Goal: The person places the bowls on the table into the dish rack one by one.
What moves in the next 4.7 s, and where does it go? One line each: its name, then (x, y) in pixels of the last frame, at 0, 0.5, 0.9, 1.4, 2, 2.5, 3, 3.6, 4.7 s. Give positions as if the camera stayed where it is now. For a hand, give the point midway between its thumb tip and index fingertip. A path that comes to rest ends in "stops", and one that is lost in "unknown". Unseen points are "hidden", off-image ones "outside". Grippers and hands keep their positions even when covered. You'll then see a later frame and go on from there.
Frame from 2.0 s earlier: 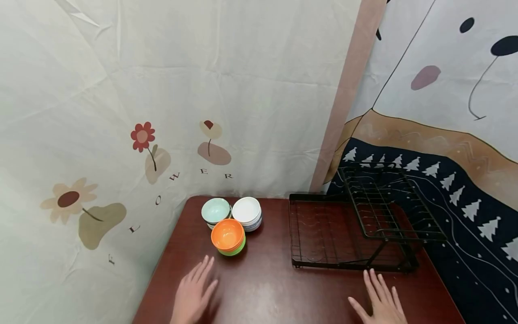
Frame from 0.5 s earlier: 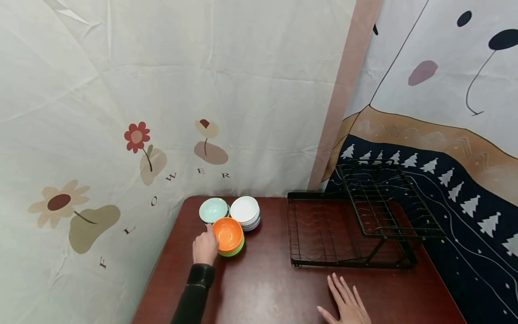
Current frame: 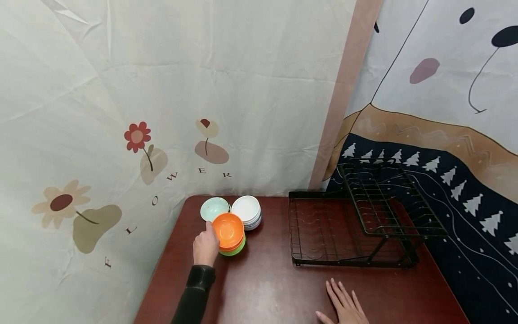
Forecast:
orange bowl: (228, 230) (235, 230) (239, 230) (246, 234) (272, 247) (275, 251) (281, 254) (289, 263) (306, 247)
left hand: (212, 229) (219, 229) (224, 228) (231, 231) (257, 240) (261, 245) (266, 248) (275, 256) (272, 268)

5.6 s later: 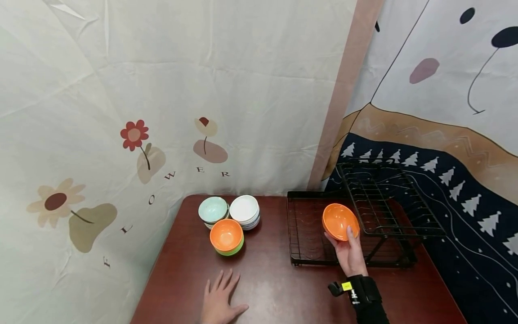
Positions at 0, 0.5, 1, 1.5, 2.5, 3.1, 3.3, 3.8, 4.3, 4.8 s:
orange bowl: (340, 222) (338, 217) (338, 217) (336, 212) (339, 208) (340, 208) (339, 206) (338, 203) stops
right hand: (352, 222) (339, 221) (341, 222) (341, 211) (348, 203) (342, 204) (343, 202) (343, 199) (348, 193) (348, 197)

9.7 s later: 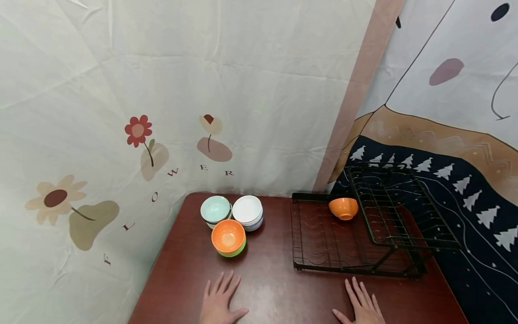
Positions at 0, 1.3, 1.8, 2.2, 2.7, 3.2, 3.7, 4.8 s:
orange bowl: (228, 236) (228, 236) (229, 236) (227, 234) (220, 231) (236, 234) (265, 244) (275, 251)
left hand: (247, 295) (214, 243) (213, 239) (210, 233) (209, 231) (224, 232) (253, 239) (264, 244)

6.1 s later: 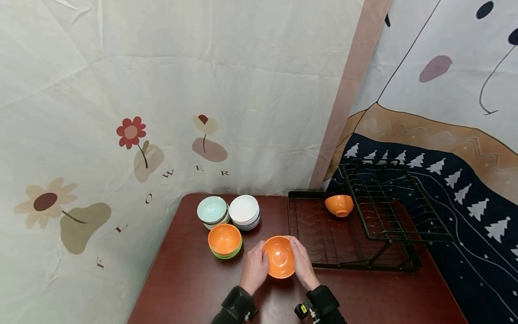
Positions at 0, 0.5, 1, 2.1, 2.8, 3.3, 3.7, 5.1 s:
orange bowl: (280, 257) (277, 258) (292, 245) (337, 223) (344, 220) (344, 218) (345, 216) hidden
left hand: (270, 251) (268, 251) (271, 251) (251, 281) stops
right hand: (287, 240) (280, 256) (295, 245) (340, 222) (340, 222) (346, 214) (353, 211) unknown

